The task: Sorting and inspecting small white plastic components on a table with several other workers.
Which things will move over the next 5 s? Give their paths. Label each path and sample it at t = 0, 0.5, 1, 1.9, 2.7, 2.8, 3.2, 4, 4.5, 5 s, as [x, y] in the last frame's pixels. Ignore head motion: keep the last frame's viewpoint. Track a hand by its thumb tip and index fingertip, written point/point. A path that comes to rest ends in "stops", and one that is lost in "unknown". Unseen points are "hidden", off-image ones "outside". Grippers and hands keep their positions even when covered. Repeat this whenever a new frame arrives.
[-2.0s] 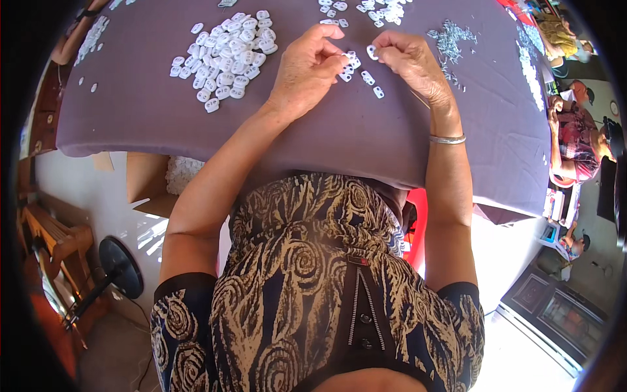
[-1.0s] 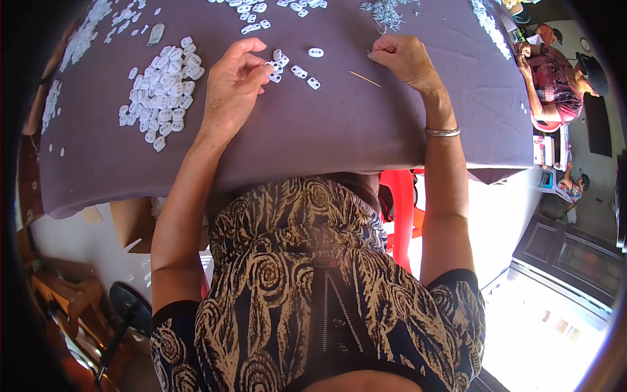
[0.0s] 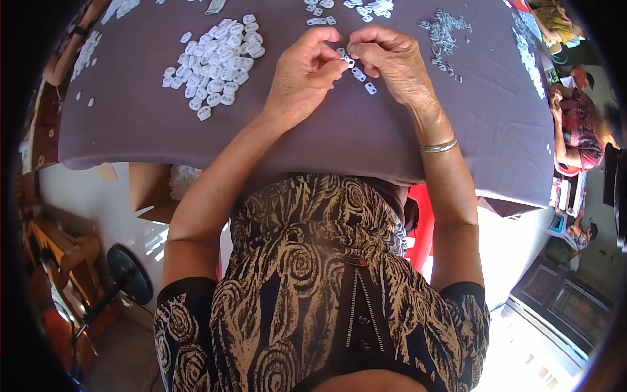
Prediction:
white two-hole plastic insert: [348, 61] [348, 62] [347, 63] [340, 60] [337, 56] [333, 53] [318, 47] [344, 64] [347, 69] [347, 69]
white oval plastic cover: [374, 58] [374, 58] [374, 58] [374, 58] [374, 58] [374, 58] [374, 58] [355, 48] [353, 52] [351, 55]
small metal spring: hidden hidden hidden [341, 54] [339, 49] [335, 47] [320, 41] hidden hidden hidden
left hand: [346, 65]/[342, 39] [343, 64]/[340, 39] [343, 65]/[341, 41] [339, 53]/[334, 37] [334, 55]/[326, 33] [331, 56]/[322, 34] [314, 47]/[306, 30] [339, 64]/[334, 40] [342, 68]/[339, 43] [342, 69]/[340, 44]
right hand: [356, 48]/[350, 48] [352, 51]/[346, 51] [353, 52]/[347, 52] [348, 51]/[343, 51] [376, 36]/[359, 40] [386, 31]/[374, 33] [380, 48]/[379, 42] [364, 45]/[360, 43] [361, 49]/[356, 45] [358, 52]/[354, 48]

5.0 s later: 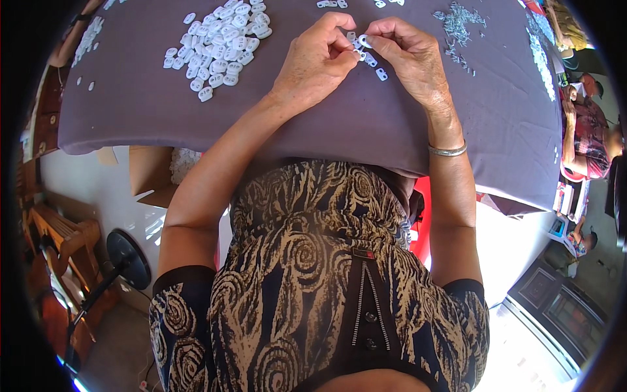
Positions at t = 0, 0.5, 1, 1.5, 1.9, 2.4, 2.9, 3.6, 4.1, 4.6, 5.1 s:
white oval plastic cover: [364, 40] [358, 46] [363, 47] [366, 47] [364, 50] [366, 50] [362, 52] hidden hidden hidden [310, 38]
left hand: [354, 54]/[353, 29] [360, 52]/[360, 30] [358, 53]/[361, 35] [360, 55]/[363, 39] [359, 57]/[366, 40] [362, 47]/[363, 38] [359, 51]/[366, 37] [355, 50]/[366, 39] [350, 53]/[369, 38] [341, 56]/[352, 50] [307, 28]/[312, 29]
right hand: [372, 38]/[367, 33] [367, 43]/[360, 41] [380, 41]/[367, 43] [362, 64]/[361, 42] [361, 64]/[360, 43] [363, 60]/[360, 42] [349, 70]/[360, 46] [344, 68]/[363, 56] [342, 67]/[357, 58] [342, 75]/[362, 62] [382, 36]/[393, 37]

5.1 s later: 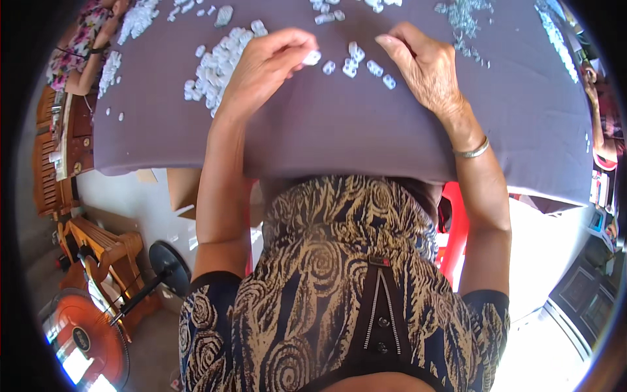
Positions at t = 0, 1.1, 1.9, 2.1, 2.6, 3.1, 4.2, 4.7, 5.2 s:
left hand: [306, 48]/[312, 49] [236, 31]/[242, 31] [269, 37]/[260, 32] [281, 37]/[272, 31] [299, 43]/[291, 35] [314, 51]/[307, 44] [327, 63]/[322, 52] [332, 64]/[329, 52] [343, 68]/[341, 57]
right hand: [380, 43]/[392, 42] outside [381, 19]/[376, 11] [390, 37]/[384, 29] [347, 9]/outside [390, 39]/[393, 32] [434, 42]/[431, 38] [409, 52]/[406, 43] [408, 55]/[406, 47]

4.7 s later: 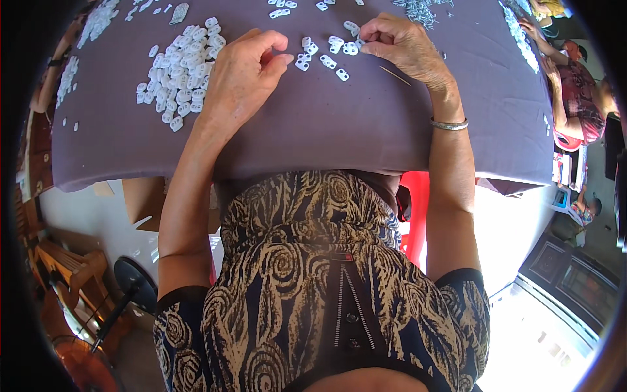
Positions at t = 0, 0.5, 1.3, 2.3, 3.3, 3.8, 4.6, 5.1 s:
white two-hole plastic insert: hidden [354, 45] [322, 52] [306, 44] [309, 52] [308, 62] [309, 48] [310, 50]
left hand: [286, 58]/[283, 47] [296, 61]/[295, 50] [310, 60]/[304, 31] [303, 48]/[298, 19] [307, 53]/[305, 25] [303, 66]/[301, 35] [306, 53]/[298, 26] [307, 53]/[299, 25]
right hand: [364, 45]/[362, 36] [364, 48]/[362, 40] [327, 46]/[325, 44] [318, 48]/[313, 52] [391, 48]/[395, 44] [363, 32]/[366, 28] [318, 35]/[312, 36] [310, 37]/[307, 40]

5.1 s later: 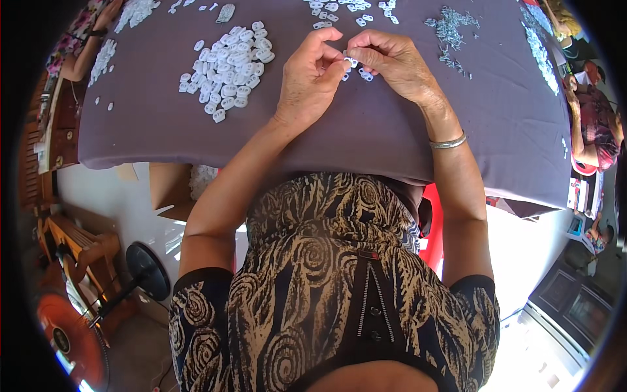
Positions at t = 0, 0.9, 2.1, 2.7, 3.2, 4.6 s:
white two-hole plastic insert: [351, 62] [348, 61] [343, 53] [345, 53] [325, 43] [337, 50]
small metal spring: hidden hidden [345, 46] [347, 47] [325, 35] [338, 43]
white oval plastic cover: hidden hidden hidden hidden [392, 62] [370, 37]
left hand: [347, 65]/[341, 38] [347, 63]/[336, 38] [342, 56]/[329, 35] [343, 57]/[336, 33] [325, 46]/[313, 25] [334, 52]/[326, 30]
right hand: [352, 50]/[348, 52] [348, 50]/[347, 51] [354, 54]/[348, 56] [354, 54]/[348, 56] [396, 27]/[392, 26] [373, 36]/[372, 32]

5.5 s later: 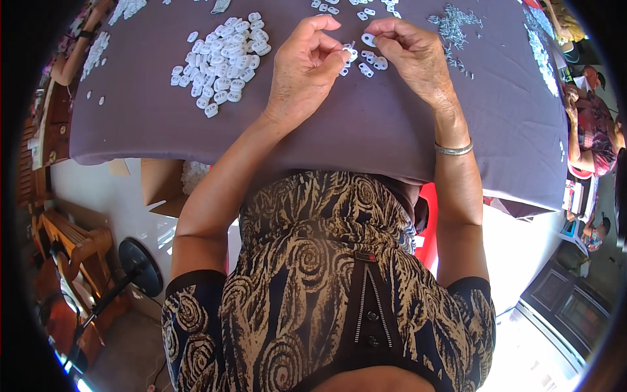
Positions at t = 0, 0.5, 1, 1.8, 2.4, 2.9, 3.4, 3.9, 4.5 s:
white oval plastic cover: hidden hidden [381, 72] [363, 45] [360, 50] [359, 49] [352, 50] stops
left hand: [347, 55]/[339, 28] [340, 54]/[333, 26] [345, 52]/[340, 26] [351, 62]/[345, 36] [353, 64]/[347, 37] [351, 60]/[348, 30] [351, 60]/[343, 30] [351, 58]/[346, 33] [352, 53]/[350, 35]
right hand: [378, 39]/[369, 34] [380, 68]/[377, 60] [384, 71]/[379, 65] [370, 43]/[366, 36] [369, 46]/[362, 41] [369, 46]/[366, 41] [361, 48]/[358, 48] [353, 68]/[357, 48] [352, 64]/[354, 41]

